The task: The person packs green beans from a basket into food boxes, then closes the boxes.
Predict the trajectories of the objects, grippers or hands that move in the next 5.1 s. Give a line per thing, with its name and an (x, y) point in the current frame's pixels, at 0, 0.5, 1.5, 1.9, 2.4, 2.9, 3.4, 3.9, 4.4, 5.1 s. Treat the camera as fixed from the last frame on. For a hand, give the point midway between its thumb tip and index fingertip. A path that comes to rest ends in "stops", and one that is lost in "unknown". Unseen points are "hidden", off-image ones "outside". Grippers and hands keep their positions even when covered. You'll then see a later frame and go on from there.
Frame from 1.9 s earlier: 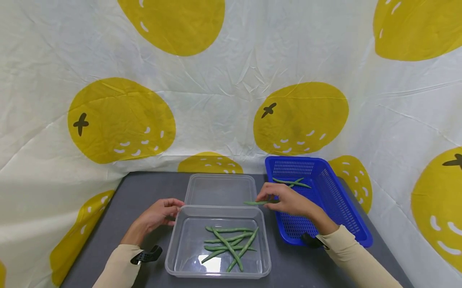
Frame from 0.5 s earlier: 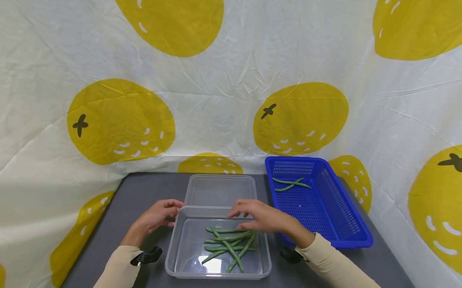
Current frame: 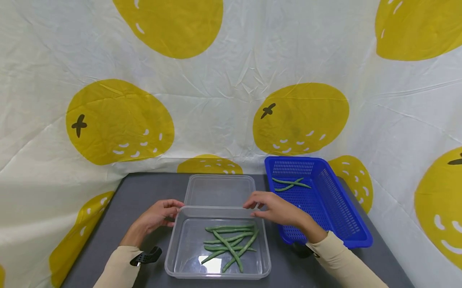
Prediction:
green bean: (292, 183) (292, 183) (292, 183) (292, 183) (290, 183) (291, 187) (293, 192) stops
right hand: (252, 214) (270, 197) (284, 185) (287, 183) (294, 184) (295, 186) (296, 191) stops

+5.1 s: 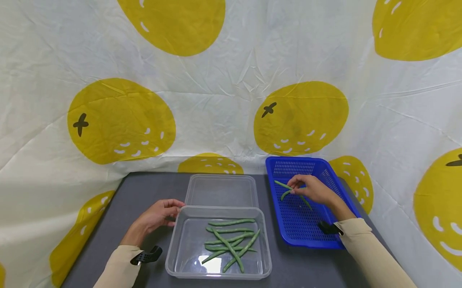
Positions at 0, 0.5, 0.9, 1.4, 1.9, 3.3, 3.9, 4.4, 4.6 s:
green bean: (295, 190) (290, 192) (284, 193) (276, 196) (264, 201) (238, 226) (236, 239) stops
right hand: (296, 191) (291, 192) (285, 194) (276, 199) (267, 204) (235, 230) (245, 224) (257, 215) (263, 210)

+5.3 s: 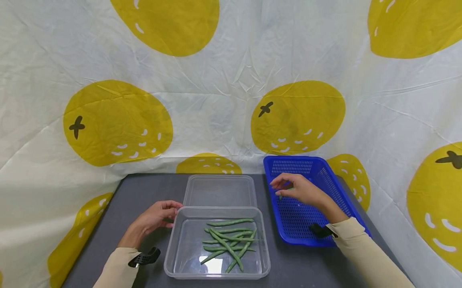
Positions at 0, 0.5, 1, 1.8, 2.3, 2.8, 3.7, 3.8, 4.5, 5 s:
green bean: (289, 190) (289, 190) (289, 190) (293, 192) (295, 195) (294, 194) (294, 192) (293, 192) (287, 193) (280, 197)
right hand: (280, 191) (286, 186) (291, 184) (296, 191) (299, 194) (300, 194) (298, 195) (298, 195) (292, 197) (285, 202)

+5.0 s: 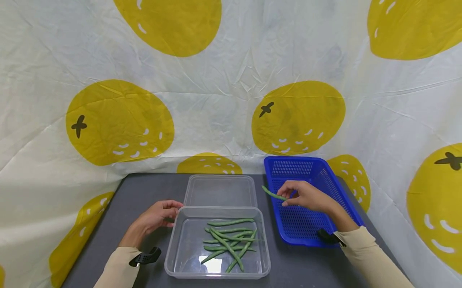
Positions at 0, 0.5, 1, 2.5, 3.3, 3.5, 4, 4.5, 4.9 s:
green bean: (281, 198) (270, 204) (260, 211) (225, 249) stops
translucent plastic box lid: (220, 193) (220, 193) (220, 193) (220, 193) (220, 193) (220, 193) (221, 193) (219, 187) (217, 181)
right hand: (286, 202) (274, 210) (264, 216) (237, 211) (256, 180) (259, 180) (262, 181) (261, 174) (261, 171)

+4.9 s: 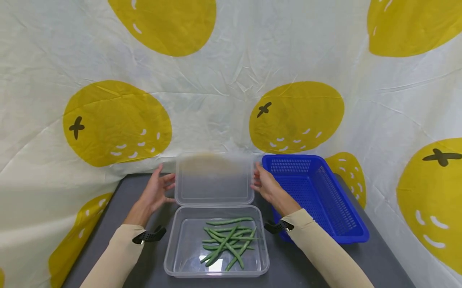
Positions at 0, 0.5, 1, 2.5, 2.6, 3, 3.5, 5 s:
translucent plastic box lid: (215, 179) (214, 180) (215, 196) (218, 238) stops
left hand: (172, 171) (173, 172) (177, 188) (181, 216) (181, 215) (183, 212) (182, 215) (177, 240)
right hand: (258, 168) (256, 176) (257, 178) (257, 210) (257, 209) (258, 210) (259, 210) (260, 227)

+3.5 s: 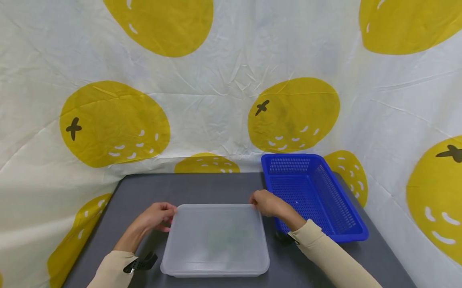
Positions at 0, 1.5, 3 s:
left hand: (180, 214) (175, 240) (215, 228)
right hand: (258, 208) (258, 225) (228, 228)

